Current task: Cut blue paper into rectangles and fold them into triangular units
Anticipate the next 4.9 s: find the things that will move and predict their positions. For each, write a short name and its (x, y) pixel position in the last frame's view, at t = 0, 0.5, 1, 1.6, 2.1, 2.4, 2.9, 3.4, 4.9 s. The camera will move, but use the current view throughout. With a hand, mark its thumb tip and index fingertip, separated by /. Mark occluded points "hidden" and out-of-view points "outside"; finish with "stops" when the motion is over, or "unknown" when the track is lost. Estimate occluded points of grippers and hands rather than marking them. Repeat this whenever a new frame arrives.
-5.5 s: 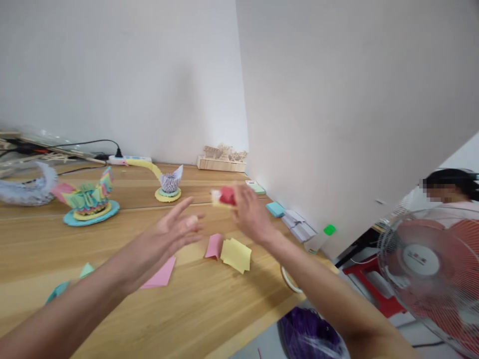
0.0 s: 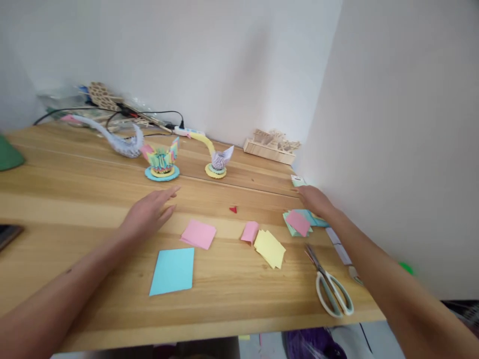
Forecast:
flat pink paper sheets: (198, 234) (193, 234) (201, 223) (194, 224) (204, 219) (218, 215) (222, 212) (217, 225) (266, 232)
light green folded paper triangle: hidden hidden hidden (139, 228) (149, 222) (170, 215) hidden hidden hidden
blue folded paper triangle: hidden hidden (130, 228) (133, 228) (136, 225) (137, 223) stops
left hand: (174, 203)/(178, 186) (176, 207)/(186, 195) (183, 215)/(194, 207) (144, 224)/(149, 207) (145, 221)/(153, 207) (170, 211)/(175, 212) (196, 212)/(207, 205) (203, 217)/(204, 204) (198, 222)/(201, 210)

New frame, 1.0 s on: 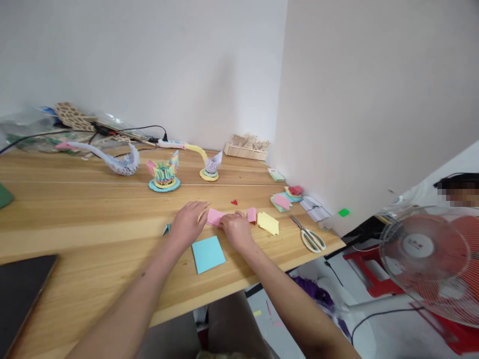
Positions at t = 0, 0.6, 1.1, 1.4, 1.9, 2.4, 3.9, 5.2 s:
flat pink paper sheets: (216, 216) (211, 218) (217, 213) (226, 208) (227, 206) (227, 217) (266, 210) (234, 208)
light green folded paper triangle: hidden (180, 225) (181, 222) (194, 213) hidden hidden hidden hidden
left hand: (207, 210)/(212, 203) (176, 224)/(172, 212) (173, 223)/(173, 212) (189, 213)/(191, 213) (212, 207)/(217, 202) (222, 209)/(215, 201) (220, 212)/(216, 205) (224, 212)/(228, 208)
right hand: (221, 223)/(223, 227) (213, 222)/(208, 213) (218, 215)/(215, 213) (231, 207)/(229, 208) (237, 200)/(230, 198) (232, 217)/(226, 209) (272, 210)/(273, 211) (235, 210)/(230, 206)

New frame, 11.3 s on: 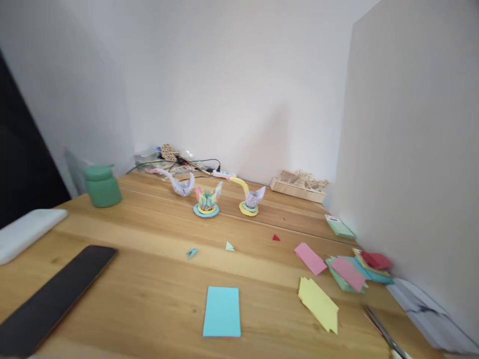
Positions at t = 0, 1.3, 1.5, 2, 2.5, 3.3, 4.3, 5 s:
blue square paper pad: (222, 311) (222, 304) (219, 300) (225, 282) (224, 289) (238, 255) (246, 252) (239, 252)

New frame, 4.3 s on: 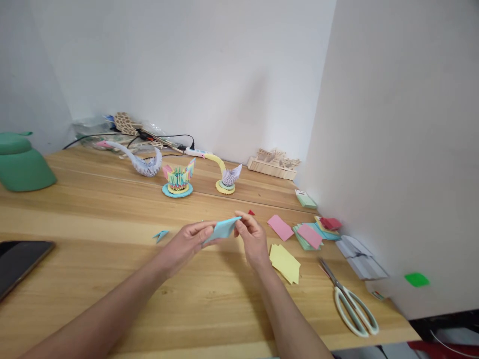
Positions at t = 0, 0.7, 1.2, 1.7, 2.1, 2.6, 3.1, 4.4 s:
blue square paper pad: (223, 229) (218, 229) (227, 230) (223, 242) (223, 246) (222, 242) (221, 232) (211, 234)
white patterned backing sheet: hidden (217, 229) (224, 231) (223, 235) (223, 239) (222, 242) (221, 231) (213, 232)
left hand: (215, 228)/(225, 227) (220, 245)/(221, 231) (219, 241)/(226, 233) (214, 241)/(227, 239) (215, 233)/(227, 238) (215, 231)/(217, 232) (212, 232)/(213, 219) (210, 220)/(220, 211)
right hand: (235, 221)/(233, 213) (231, 228)/(228, 211) (231, 227)/(229, 216) (237, 231)/(234, 232) (239, 231)/(235, 234) (248, 223)/(244, 212) (219, 273)/(220, 270) (215, 250)/(210, 240)

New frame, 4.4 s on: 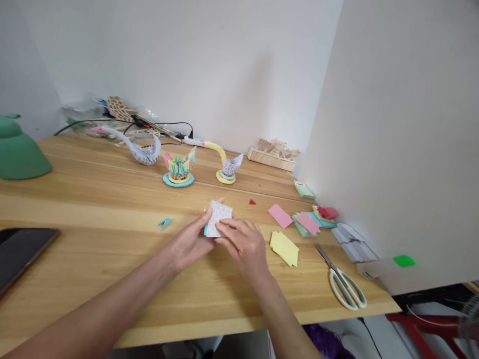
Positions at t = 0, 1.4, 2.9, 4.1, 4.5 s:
blue square paper pad: (217, 220) (223, 229) (225, 231) (222, 228) (226, 229)
white patterned backing sheet: (219, 218) outside hidden (296, 358) (296, 358)
white-handled scissors: (341, 280) (341, 280) (264, 271) (264, 264) (273, 239)
left hand: (215, 207)/(224, 199) (226, 221)/(235, 219) (226, 226)/(238, 227) stops
right hand: (221, 236)/(216, 226) outside (286, 260)/(279, 251) (255, 272)/(254, 244) (257, 239)/(258, 226)

